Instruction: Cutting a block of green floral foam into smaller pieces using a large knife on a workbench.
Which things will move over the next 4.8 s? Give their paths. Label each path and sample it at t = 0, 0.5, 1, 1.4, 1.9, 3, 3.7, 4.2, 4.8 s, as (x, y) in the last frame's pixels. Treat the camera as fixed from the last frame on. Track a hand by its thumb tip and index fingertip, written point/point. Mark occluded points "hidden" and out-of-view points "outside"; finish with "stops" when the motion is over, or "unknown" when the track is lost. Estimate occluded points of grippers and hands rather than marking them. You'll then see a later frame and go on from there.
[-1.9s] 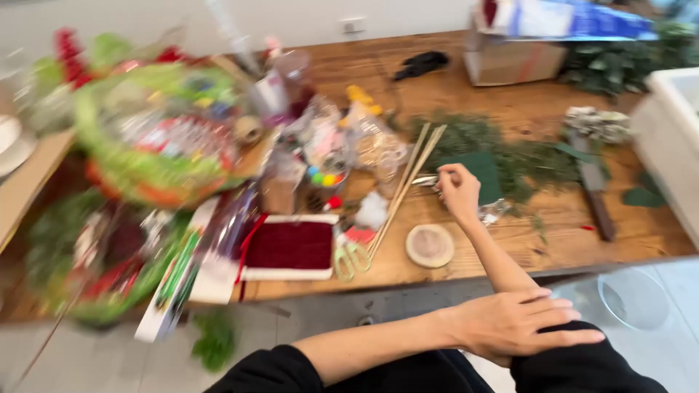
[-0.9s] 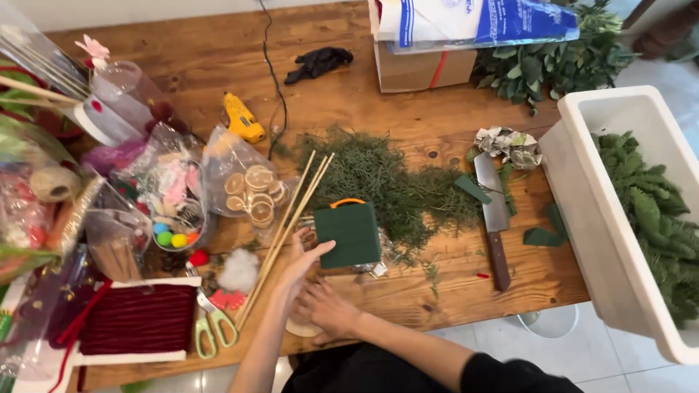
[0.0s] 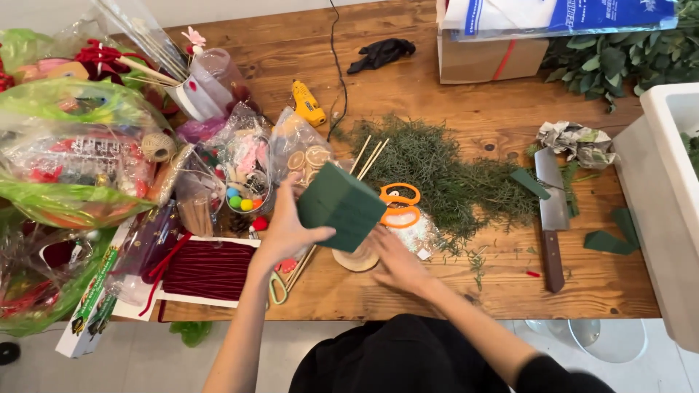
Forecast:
green floral foam block: (341, 207) (360, 235) (351, 238) (353, 241) (354, 241) (468, 304) (448, 309) (427, 327) (383, 301)
large knife with wooden handle: (552, 214) (552, 214) (551, 208) (555, 201) (569, 185) (541, 265) (500, 253) (499, 243) (529, 253)
left hand: (336, 236)/(300, 173) (347, 261)/(358, 208) (338, 266)/(334, 209) (345, 266)/(332, 212) (343, 265)/(317, 220) (470, 309)/(454, 243) (439, 333)/(396, 284) (413, 334)/(386, 287) (370, 303)/(325, 257)
right hand: (371, 275)/(363, 239) (459, 284)/(460, 270) (535, 270)/(569, 254) (556, 262)/(558, 254) (540, 236)/(540, 242) (558, 323)/(534, 327) (511, 310)/(498, 317) (508, 305)/(494, 311) (533, 307)/(519, 314)

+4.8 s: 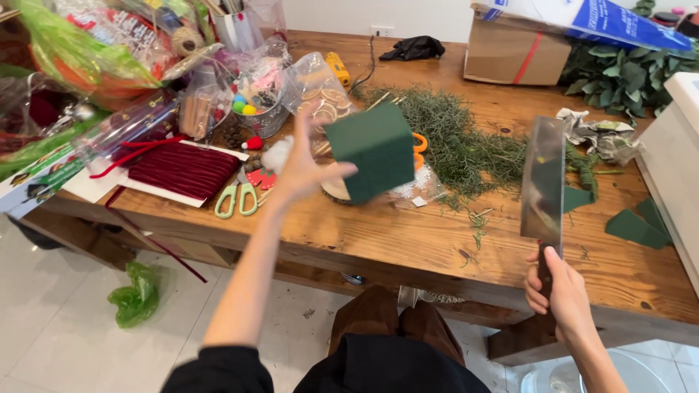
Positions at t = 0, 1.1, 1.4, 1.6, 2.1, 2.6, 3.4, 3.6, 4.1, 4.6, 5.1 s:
green floral foam block: (371, 152) (475, 201) (504, 212) (500, 214) (499, 214) (496, 214) (499, 212) (499, 212) (468, 199) (406, 208) (419, 205)
large knife with wooden handle: (544, 210) (570, 216) (591, 233) (579, 235) (574, 231) (565, 232) (568, 230) (570, 230) (641, 192) (570, 205) (555, 216)
left hand: (355, 167)/(319, 103) (465, 216)/(447, 151) (498, 230)/(479, 169) (497, 232)/(480, 171) (499, 234)/(479, 175) (500, 234)/(479, 177) (504, 237)/(483, 180) (504, 237)/(484, 179) (439, 193)/(431, 148) (402, 195)/(408, 143) (427, 198)/(442, 138)
right hand: (547, 248)/(528, 262) (604, 256)/(570, 277) (634, 274)/(598, 301) (620, 274)/(588, 303) (611, 266)/(588, 298) (603, 259)/(580, 294) (598, 256)/(596, 295) (602, 254)/(591, 293) (680, 228)/(632, 253) (607, 236)/(572, 263) (593, 248)/(558, 272)

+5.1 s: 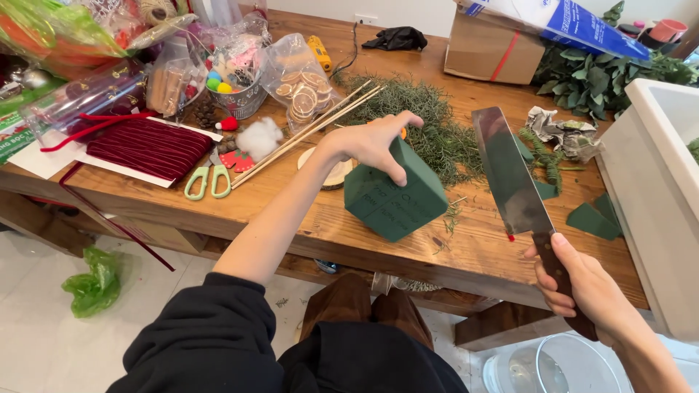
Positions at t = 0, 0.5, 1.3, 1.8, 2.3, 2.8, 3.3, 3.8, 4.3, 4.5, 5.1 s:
green floral foam block: (395, 191) (424, 198) (419, 200) (419, 200) (419, 200) (419, 200) (419, 200) (419, 200) (419, 200) (419, 200) (413, 195)
large knife with wooden handle: (523, 205) (498, 210) (486, 210) (482, 209) (483, 208) (482, 208) (475, 217) (460, 232) (448, 244) (449, 244) (517, 182)
green floral foam slab: hidden hidden hidden hidden hidden hidden hidden (449, 182) (449, 182) (449, 182) (537, 186)
left hand: (404, 183)/(421, 126) (408, 213)/(401, 153) (420, 109)/(425, 88) (441, 128)/(448, 130) (438, 131)/(445, 134) (439, 135)/(431, 150) (438, 134)/(421, 152) (424, 155)/(433, 155) (423, 174)/(432, 175) (411, 171)/(423, 162) (428, 219)/(389, 162)
right hand: (555, 235)/(523, 258) (532, 241)/(507, 265) (519, 229)/(501, 264) (512, 225)/(497, 260) (511, 219)/(501, 256) (509, 219)/(504, 259) (497, 225)/(493, 262) (477, 242)/(480, 278) (468, 253)/(461, 284) (466, 253)/(457, 284) (534, 202)/(520, 228)

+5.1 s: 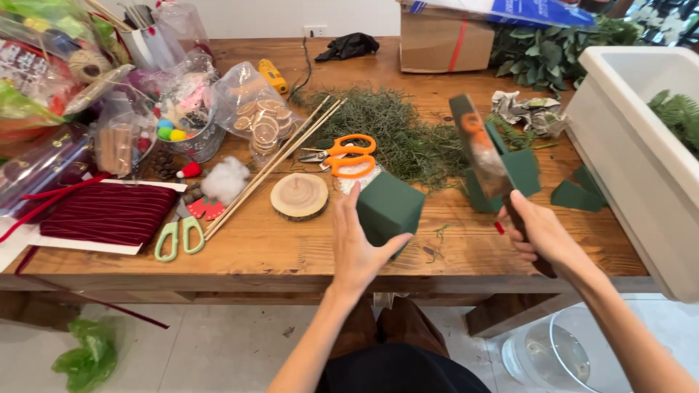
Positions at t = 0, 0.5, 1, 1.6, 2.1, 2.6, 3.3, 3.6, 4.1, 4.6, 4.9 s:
green floral foam block: (389, 213) (398, 214) (420, 220) (420, 220) (420, 219) (422, 219) (413, 218) stops
large knife with wooden handle: (491, 175) (494, 188) (492, 219) (488, 217) (477, 228) (467, 249) (483, 207) (473, 215) (473, 219) (472, 220) (465, 240)
left hand: (410, 234)/(358, 183) (401, 227)/(392, 164) (432, 233)/(401, 181) (430, 231)/(401, 182) (431, 229)/(401, 181) (434, 232)/(399, 179) (430, 239)/(394, 207) (431, 240)/(394, 209) (429, 239)/(393, 210) (429, 238)/(394, 210) (428, 245)/(395, 211)
right hand: (512, 192)/(503, 221) (522, 219)/(512, 242) (521, 233)/(539, 272) (513, 230)/(522, 262) (494, 235)/(510, 266) (476, 244)/(480, 274) (508, 224)/(507, 258) (497, 233)/(509, 265) (493, 232)/(508, 266) (488, 232)/(511, 265) (482, 246)/(489, 275)

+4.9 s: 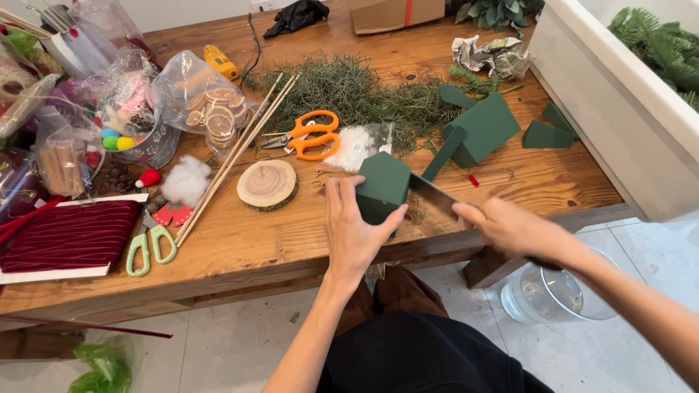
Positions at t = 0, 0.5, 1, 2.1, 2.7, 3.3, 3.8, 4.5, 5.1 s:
green floral foam block: (382, 187) (382, 186) (383, 187) (372, 190) (379, 193) (378, 193) (374, 195) (363, 193) (363, 191)
large knife with wooden handle: (442, 200) (440, 176) (436, 192) (442, 170) (423, 186) (423, 188) (435, 163) (409, 169) (399, 169)
left hand: (403, 212)/(363, 183) (403, 211)/(362, 181) (403, 210)/(363, 181) (393, 206)/(354, 154) (410, 200)/(357, 179) (406, 207)/(359, 178) (412, 208)/(351, 175) (376, 207)/(337, 179) (375, 206)/(336, 188)
right hand: (459, 203)/(471, 230) (465, 180)/(471, 220) (455, 196)/(466, 226) (473, 193)/(487, 228) (448, 206)/(471, 233) (440, 200)/(459, 229) (461, 183)/(472, 211) (437, 180)/(456, 211) (427, 178)/(464, 206)

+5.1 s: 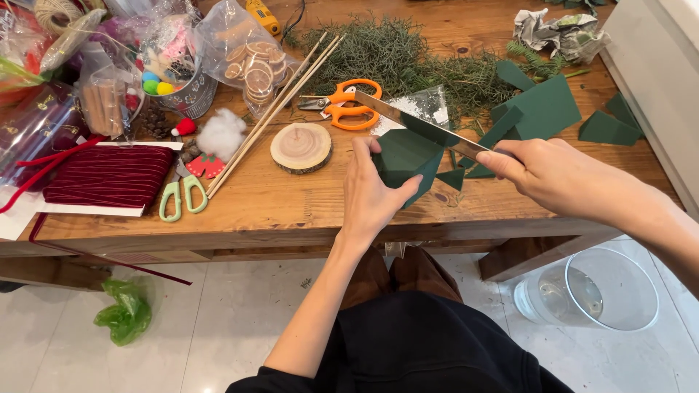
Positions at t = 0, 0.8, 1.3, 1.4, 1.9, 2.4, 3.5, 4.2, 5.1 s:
green floral foam block: (407, 162) (410, 165) (402, 164) (406, 165) (407, 168) (407, 167) (408, 168) (394, 168) (410, 162)
large knife with wooden handle: (453, 142) (452, 157) (474, 120) (460, 136) (454, 151) (452, 152) (448, 174) (465, 141) (462, 144)
left hand: (418, 179)/(380, 155) (420, 187)/(379, 160) (418, 180)/(388, 141) (420, 182)/(394, 148) (421, 182)/(395, 151) (422, 181)/(396, 151) (421, 185)/(397, 150) (404, 186)/(372, 136) (410, 170)/(395, 132)
right hand: (484, 154)/(519, 189) (463, 163)/(480, 190) (510, 142)/(522, 177) (496, 157)/(506, 192) (481, 169)/(517, 196) (476, 167)/(500, 193) (457, 180)/(468, 204) (494, 162)/(494, 195) (489, 166)/(508, 201)

